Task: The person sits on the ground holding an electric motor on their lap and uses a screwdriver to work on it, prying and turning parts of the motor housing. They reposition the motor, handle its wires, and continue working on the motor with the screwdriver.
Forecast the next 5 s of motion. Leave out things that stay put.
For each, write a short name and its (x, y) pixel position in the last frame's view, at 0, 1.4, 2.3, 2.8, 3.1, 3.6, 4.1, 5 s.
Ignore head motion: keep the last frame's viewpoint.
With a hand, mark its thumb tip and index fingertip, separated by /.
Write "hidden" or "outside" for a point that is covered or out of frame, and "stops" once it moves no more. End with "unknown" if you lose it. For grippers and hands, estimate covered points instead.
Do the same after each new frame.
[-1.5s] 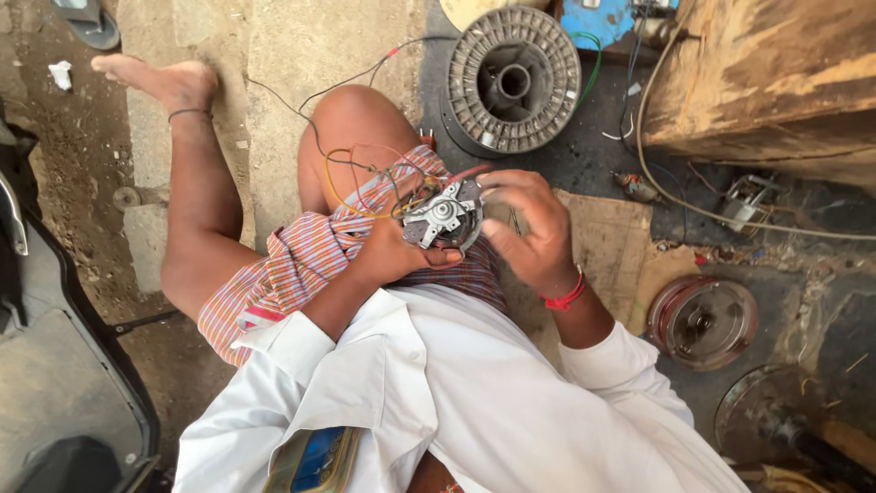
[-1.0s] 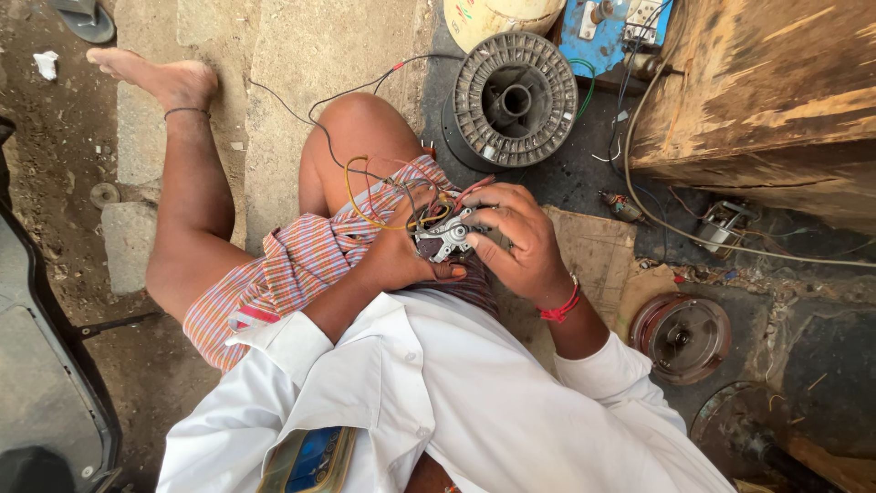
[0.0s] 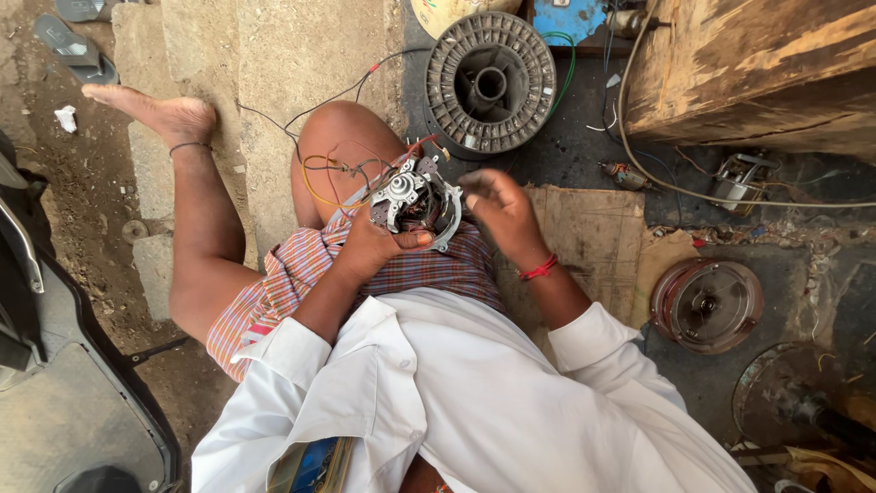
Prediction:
silver electric motor with coloured wires: (418, 204) (501, 212) (575, 244) (573, 195) (571, 168) (559, 149) (533, 154) (539, 162)
left hand: (429, 240)/(418, 195) (480, 258)/(461, 171) (560, 276)/(561, 203) (572, 228)/(572, 156) (581, 190)/(577, 120) (568, 165)/(559, 128) (539, 177)/(534, 172) (394, 172)/(399, 158)
right hand: (471, 201)/(465, 179) (519, 229)/(504, 186) (611, 239)/(579, 221) (602, 187)/(592, 166) (589, 155)/(589, 133) (559, 135)/(580, 116) (520, 139)/(555, 113) (574, 187)/(595, 177)

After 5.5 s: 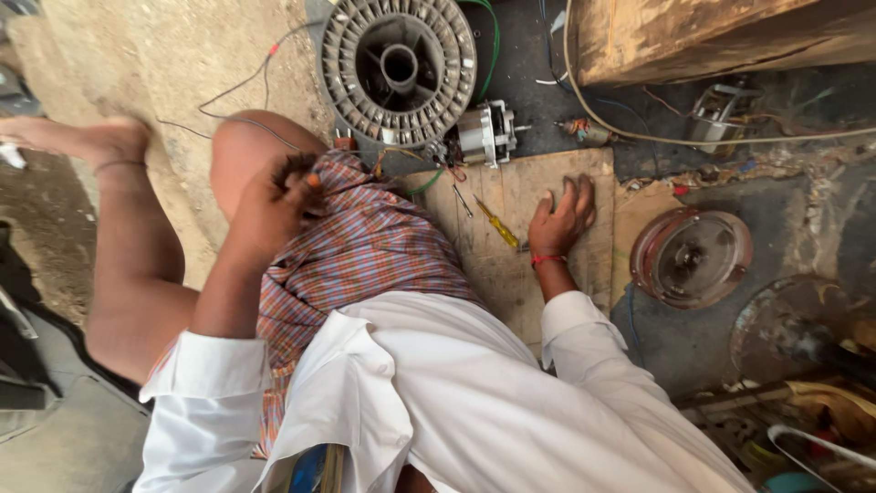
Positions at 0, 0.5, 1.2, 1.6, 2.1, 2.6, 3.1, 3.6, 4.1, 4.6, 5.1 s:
left hand: (314, 178)/(316, 163) (258, 125)/(260, 113) (281, 234)/(285, 212) (219, 311)/(205, 238) (138, 379)/(104, 357) (152, 338)/(124, 330) (155, 253)/(141, 267) (187, 203)/(190, 221) (200, 285)/(187, 276) (250, 252)/(252, 233) (397, 210)/(408, 192)
right hand: (546, 183)/(570, 163) (555, 172)/(585, 158) (546, 149)/(578, 129) (548, 136)/(580, 124) (543, 144)/(573, 131) (545, 147)/(577, 129) (547, 137)/(582, 112) (538, 160)/(570, 144) (541, 172)/(583, 156) (485, 148)/(532, 106) (441, 143)/(489, 90)

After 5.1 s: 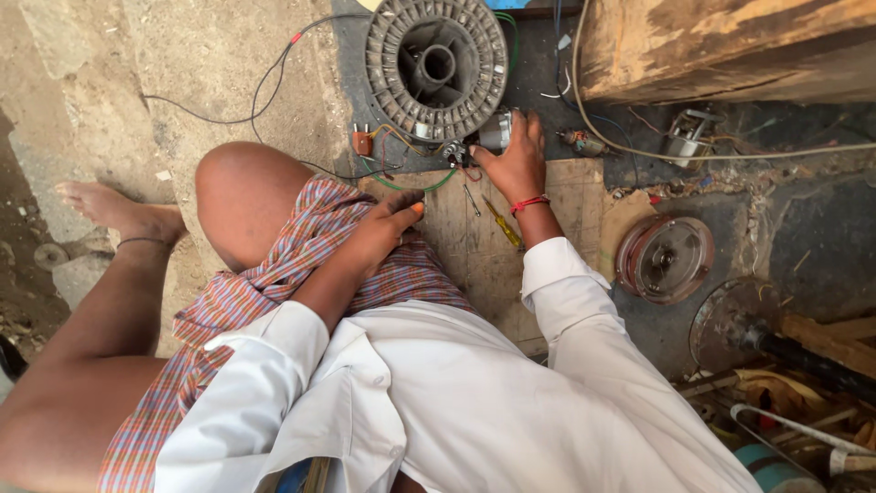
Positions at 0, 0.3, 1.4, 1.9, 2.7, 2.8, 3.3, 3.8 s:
silver electric motor with coloured wires: (489, 136) (488, 135) (490, 141) (484, 151) (466, 166) (459, 167) (453, 172) (439, 173)
left hand: (422, 204)/(427, 190) (445, 186)/(437, 170) (461, 150)/(451, 134) (472, 165)/(446, 139) (442, 191)/(411, 174) (427, 187)/(407, 171) (409, 185)/(410, 171) (397, 184)/(408, 172)
right hand: (466, 143)/(515, 96) (469, 135)/(515, 96) (476, 133)/(513, 98) (482, 153)/(511, 119) (480, 181)/(496, 149) (473, 178)/(484, 148) (463, 176)/(475, 146) (446, 179)/(470, 144)

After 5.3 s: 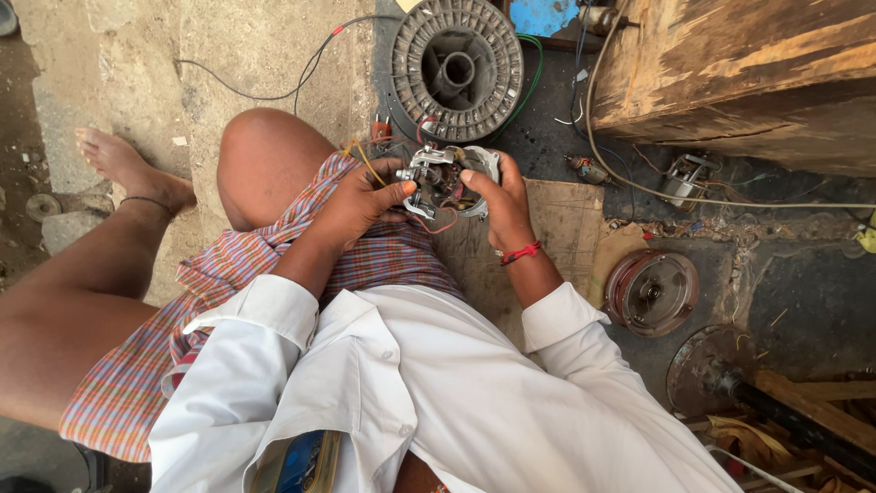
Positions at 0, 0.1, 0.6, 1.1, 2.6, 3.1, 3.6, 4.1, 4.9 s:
silver electric motor with coloured wires: (450, 181) (453, 182) (454, 180) (449, 179) (436, 183) (438, 185) (427, 189) (431, 189) (413, 184)
left hand: (411, 185)/(414, 169) (412, 186)/(416, 169) (422, 197)/(418, 165) (417, 200)/(407, 163) (423, 201)/(404, 168) (428, 200)/(415, 167) (415, 196)/(405, 167) (420, 202)/(408, 172) (380, 181)/(377, 157)
right hand: (469, 175)/(475, 153) (472, 173)/(475, 153) (473, 171)/(473, 152) (469, 170)/(473, 152) (451, 177)/(455, 163) (452, 181)/(455, 166) (446, 188)/(446, 168) (448, 188)/(444, 166) (432, 187)/(438, 166)

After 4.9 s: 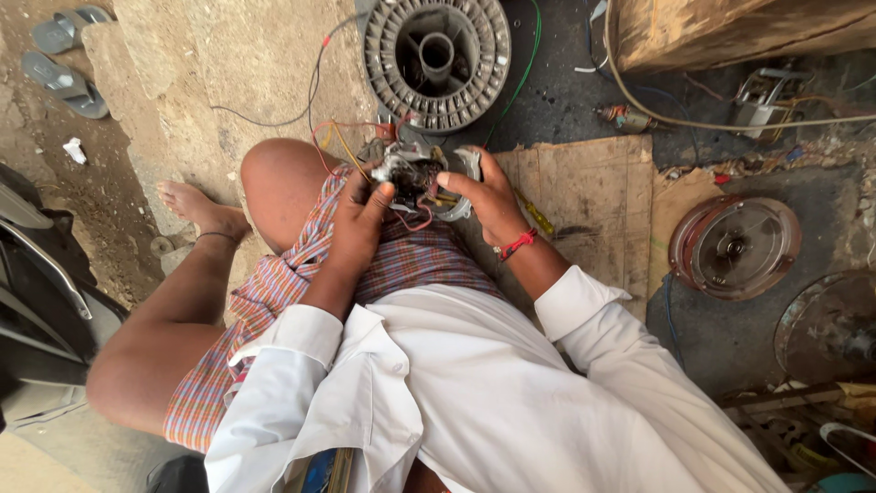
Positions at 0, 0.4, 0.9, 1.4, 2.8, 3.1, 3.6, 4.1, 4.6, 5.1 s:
silver electric motor with coloured wires: (427, 179) (417, 178) (411, 175) stops
left hand: (391, 184)/(387, 160) (371, 175)/(382, 158) (363, 171)/(378, 168) (361, 170)/(379, 166) (355, 161)/(370, 160) (362, 165)/(372, 162) (368, 168)/(371, 166) (379, 173)/(374, 150) stops
right hand: (446, 179)/(451, 154) (424, 182)/(440, 150) (412, 179)/(446, 145) (414, 178)/(446, 144) (405, 180)/(445, 140) (408, 181)/(446, 142) (412, 183)/(451, 139) (421, 177)/(445, 137) (421, 173)/(438, 142) (414, 172)/(437, 145)

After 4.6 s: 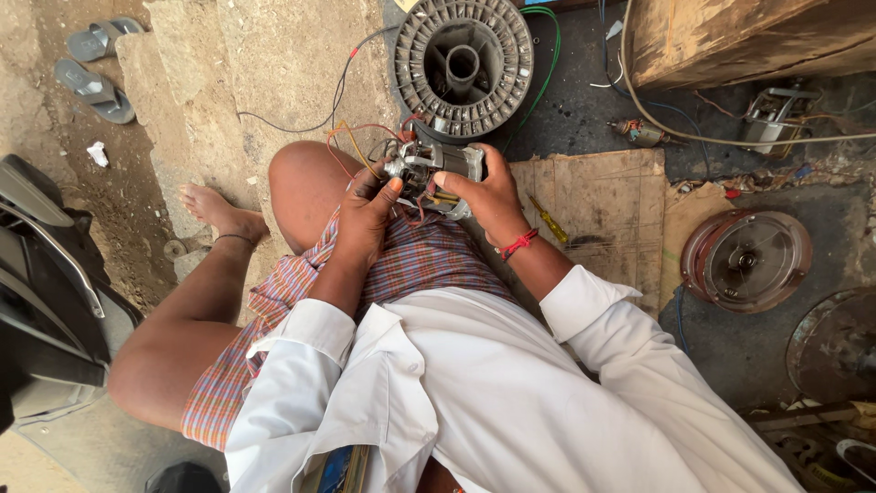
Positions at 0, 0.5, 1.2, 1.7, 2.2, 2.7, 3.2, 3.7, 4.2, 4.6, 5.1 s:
silver electric motor with coloured wires: (435, 175) (432, 177) (445, 182) (448, 183) (450, 183) (460, 184) (438, 166) (434, 157) (413, 177) (405, 175) (401, 184)
left hand: (400, 177)/(397, 155) (396, 179)/(399, 159) (415, 176)/(416, 156) (418, 179)/(416, 159) (421, 178)/(417, 156) (427, 179)/(421, 158) (402, 183)/(387, 146) (390, 202)/(396, 177) (376, 173)/(399, 162) (364, 170)/(394, 159) (338, 167)/(389, 157)
right hand: (443, 178)/(459, 150) (436, 177)/(458, 153) (455, 173)/(463, 163) (458, 173)/(467, 167) (460, 173)/(468, 167) (477, 178)/(474, 165) (479, 158)/(443, 132) (473, 143)/(430, 117) (437, 161)/(410, 131) (427, 160)/(400, 132) (413, 164)/(402, 149)

